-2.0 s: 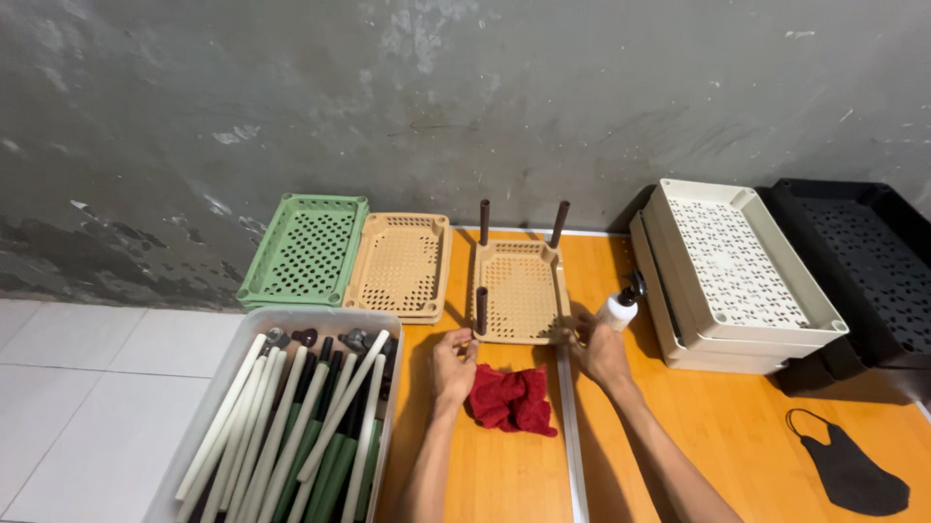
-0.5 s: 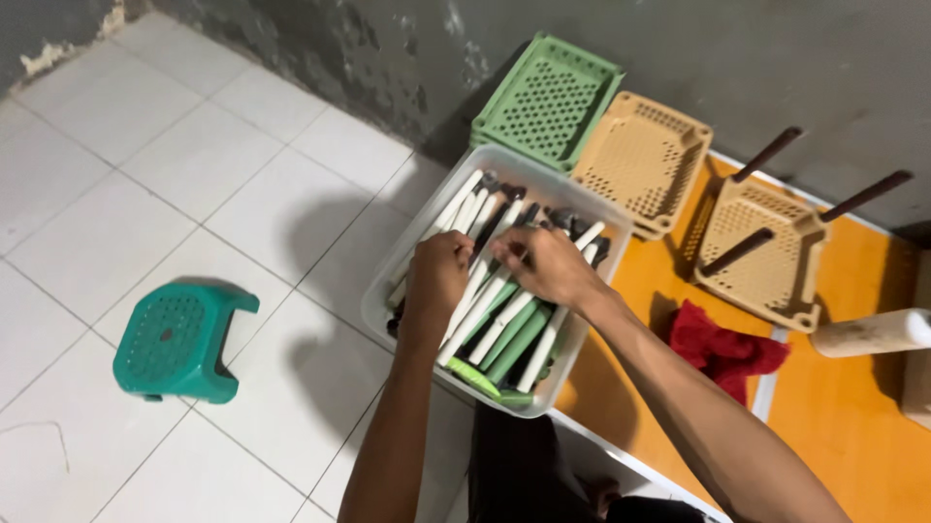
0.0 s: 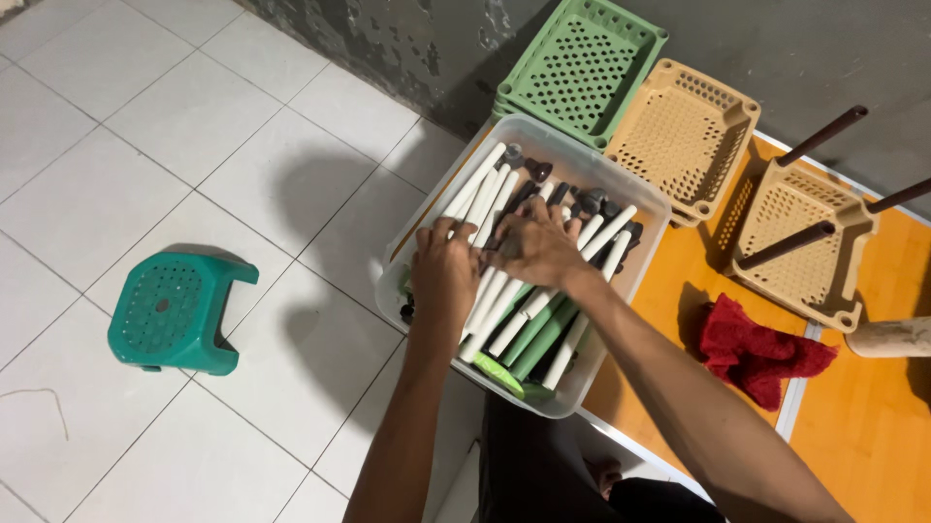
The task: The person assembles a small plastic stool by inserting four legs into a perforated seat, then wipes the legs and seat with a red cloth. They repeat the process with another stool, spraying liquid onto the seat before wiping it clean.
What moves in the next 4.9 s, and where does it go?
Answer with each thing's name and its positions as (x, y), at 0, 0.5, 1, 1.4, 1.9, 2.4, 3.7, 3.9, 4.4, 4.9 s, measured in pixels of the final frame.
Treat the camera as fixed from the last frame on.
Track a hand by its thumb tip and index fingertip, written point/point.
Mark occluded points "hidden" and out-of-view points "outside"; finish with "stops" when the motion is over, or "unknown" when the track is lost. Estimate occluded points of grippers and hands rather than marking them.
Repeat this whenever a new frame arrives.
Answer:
dark brown plastic leg tube: hidden (508, 265) (536, 241) (578, 191) (763, 210) outside outside outside outside outside
white spray bottle with black nozzle: (898, 338) (898, 338) (898, 338) (898, 338) (898, 338) (898, 338) outside outside outside outside
left hand: (477, 253)/(474, 234) (480, 264)/(464, 228) (513, 251)/(509, 234) (539, 217)/(537, 201) (707, 197)/(698, 184) outside outside outside outside outside
right hand: (482, 265)/(500, 247) (524, 254)/(539, 253) (561, 221)/(561, 210) (646, 164)/(632, 163) (856, 215)/(826, 212) outside outside outside outside outside

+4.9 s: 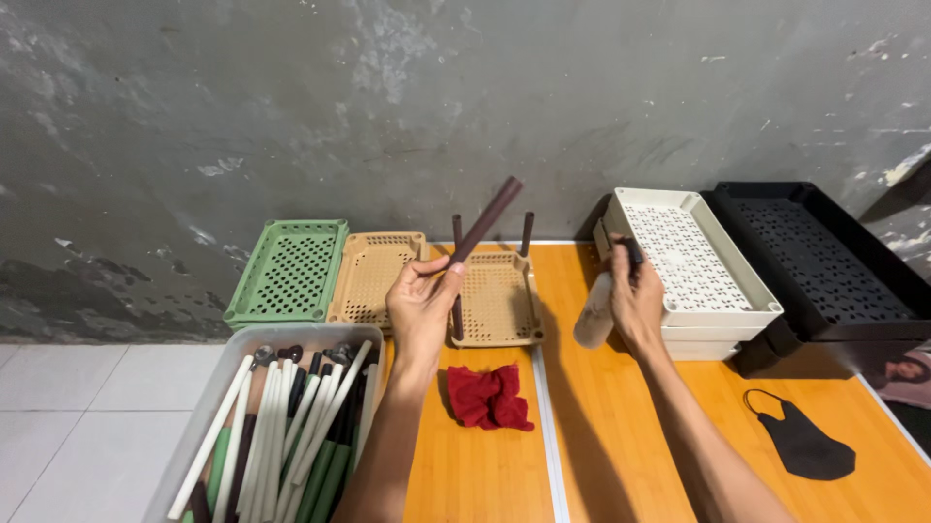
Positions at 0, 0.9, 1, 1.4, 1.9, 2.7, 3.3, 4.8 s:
dark brown plastic leg tube: (479, 230) (464, 223) (462, 222) (451, 227) (496, 236) (496, 252) (500, 252) (495, 259)
white spray bottle with black nozzle: (602, 301) (570, 305) stops
red cloth: (487, 398) (487, 398) (487, 398) (501, 354) (486, 278) (472, 291) (482, 292) (556, 238)
left hand: (457, 270)/(448, 262) (449, 270)/(442, 265) (446, 272)/(442, 261) (440, 272)/(442, 266) (465, 286)/(474, 271) (466, 296)/(474, 285) (482, 302)/(480, 283) (475, 301)/(473, 299)
right hand: (618, 253)/(613, 246) (577, 286)/(605, 270) (513, 342)/(540, 323) (515, 319)/(513, 323) (520, 330)/(469, 281) (508, 318)/(481, 271) (510, 330)/(485, 284) (576, 255)/(558, 209)

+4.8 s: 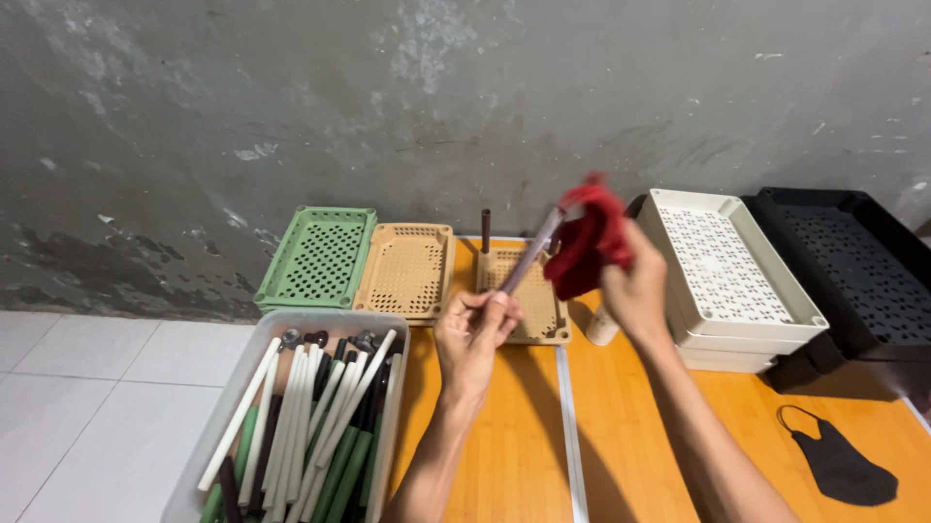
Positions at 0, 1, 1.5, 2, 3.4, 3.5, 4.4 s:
dark brown plastic leg tube: (527, 259) (543, 275) (554, 297) (555, 303) (506, 284) (510, 281) hidden
red cloth: (588, 240) (559, 297) (546, 272) (544, 279) (526, 336) (529, 331) (548, 298)
left hand: (504, 300)/(503, 298) (532, 319)/(526, 307) (542, 329)/(542, 328) (555, 338)/(544, 333) (491, 254)/(491, 259) (498, 265)/(502, 264) (562, 331)/(555, 324)
right hand: (610, 258)/(594, 210) (606, 258)/(555, 255) (594, 240)/(544, 253) (595, 238)/(546, 244) (546, 289)/(522, 320) (550, 286)/(526, 317) (596, 264)/(540, 291)

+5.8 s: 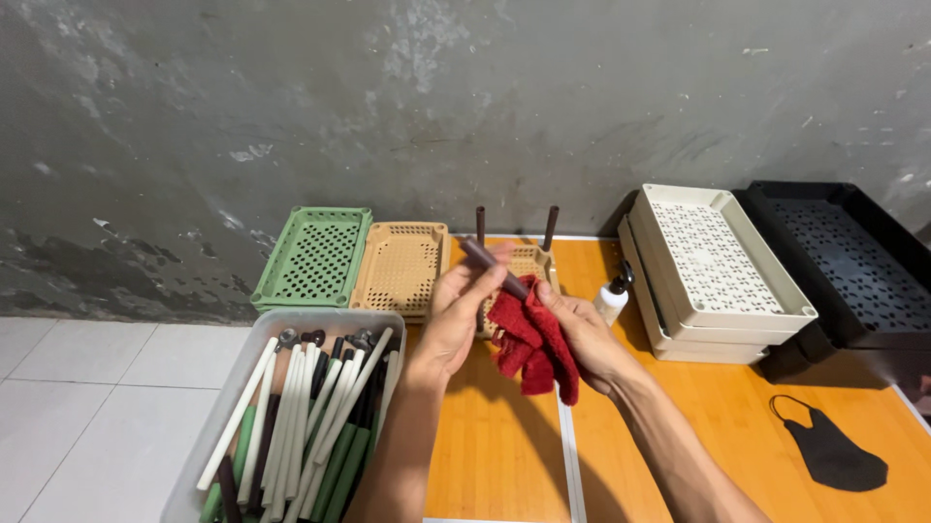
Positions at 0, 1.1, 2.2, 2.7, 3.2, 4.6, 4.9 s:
dark brown plastic leg tube: (508, 280) (545, 283) (487, 263) (506, 272) (471, 233) (602, 268) (605, 271)
red cloth: (534, 338) (529, 294) (600, 281) (524, 292) (546, 335) (513, 365) (515, 400)
left hand: (498, 268)/(509, 254) (532, 343)/(525, 302) (469, 264)/(465, 242) (503, 275)/(502, 257) (422, 244)/(423, 233) (501, 371)/(507, 357) (523, 381)/(519, 371)
right hand: (549, 287)/(514, 320) (551, 273)/(515, 269) (629, 259)/(598, 272) (528, 291)/(524, 262) (549, 323)/(539, 307) (605, 262)/(599, 252) (608, 262)/(601, 255)

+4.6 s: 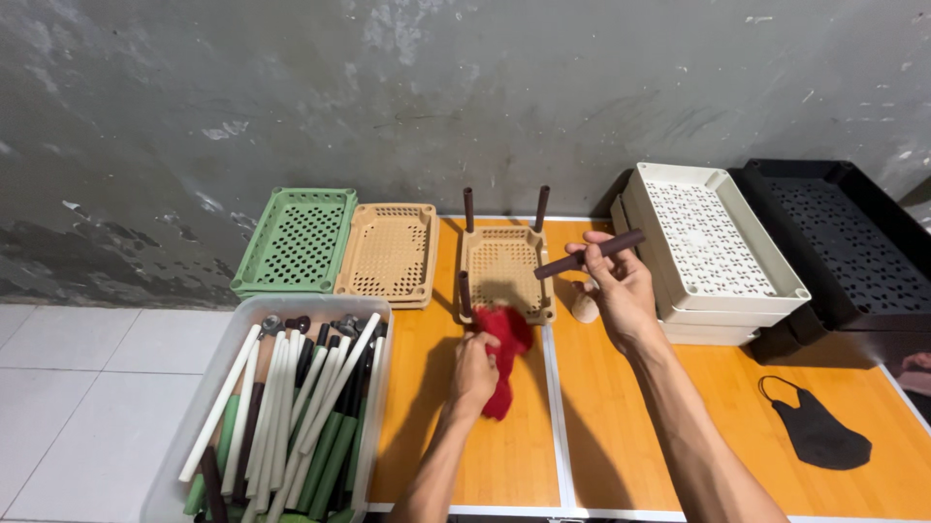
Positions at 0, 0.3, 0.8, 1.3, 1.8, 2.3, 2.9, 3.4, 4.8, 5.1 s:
dark brown plastic leg tube: (589, 254) (593, 258) (596, 268) (594, 270) (585, 258) (560, 263) (551, 269) (536, 261) (612, 211) (614, 220)
tan perforated tray with brown legs: (505, 275) (505, 275) (505, 275) (493, 262) (450, 238) (429, 217) (445, 228) (457, 241) (503, 224) (508, 210)
red cloth: (499, 353) (501, 391) (481, 398) stops
left hand: (487, 359)/(493, 345) (510, 369)/(506, 359) (510, 315)/(516, 319) (514, 299)/(517, 297) (477, 292)/(454, 288) (478, 290)/(470, 275) (469, 292)/(446, 287) (478, 298)/(464, 290) (392, 248)/(425, 255) (435, 252)/(429, 230)
right hand: (593, 248)/(586, 237) (595, 248)/(589, 239) (599, 256)/(593, 247) (596, 259)/(590, 250) (573, 271)/(578, 248) (543, 283)/(546, 258) (522, 295)/(543, 270) (531, 296)/(525, 270) (551, 262)/(549, 255) (551, 253)/(546, 248)

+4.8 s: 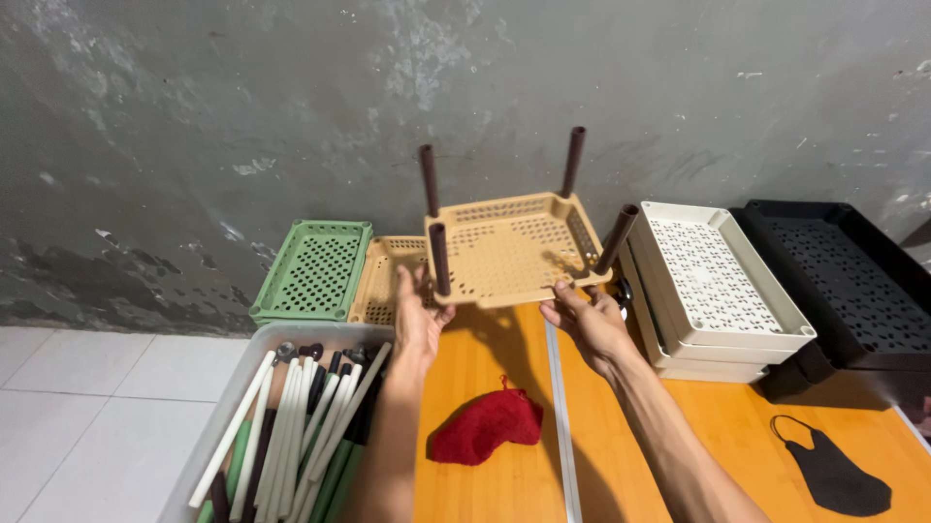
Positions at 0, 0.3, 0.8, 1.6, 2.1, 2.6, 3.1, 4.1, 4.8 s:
dark brown plastic leg tube: (617, 240) (618, 249) (586, 253) (574, 279) (576, 286) stops
tan perforated tray with brown legs: (515, 251) (518, 239) (519, 249) (515, 277) stops
tan perforated tray: (393, 283) (393, 283) (393, 283) (393, 283) (393, 283) (393, 283) (393, 283) (396, 290) (396, 258)
left hand: (413, 270)/(442, 277) (451, 276)/(445, 255) (471, 266)/(472, 258) (473, 293)/(464, 283) (472, 301)/(454, 293) (463, 340)/(466, 330) (467, 352)/(471, 342) (383, 291)/(384, 299) (346, 272)/(342, 255)
right hand: (561, 285)/(558, 280) (560, 278)/(555, 274) (546, 274)/(550, 265) (539, 291)/(537, 296) (538, 295)/(538, 301) (545, 327)/(548, 320) (564, 343)/(565, 330) (427, 309)/(438, 307) (425, 278)/(434, 276)

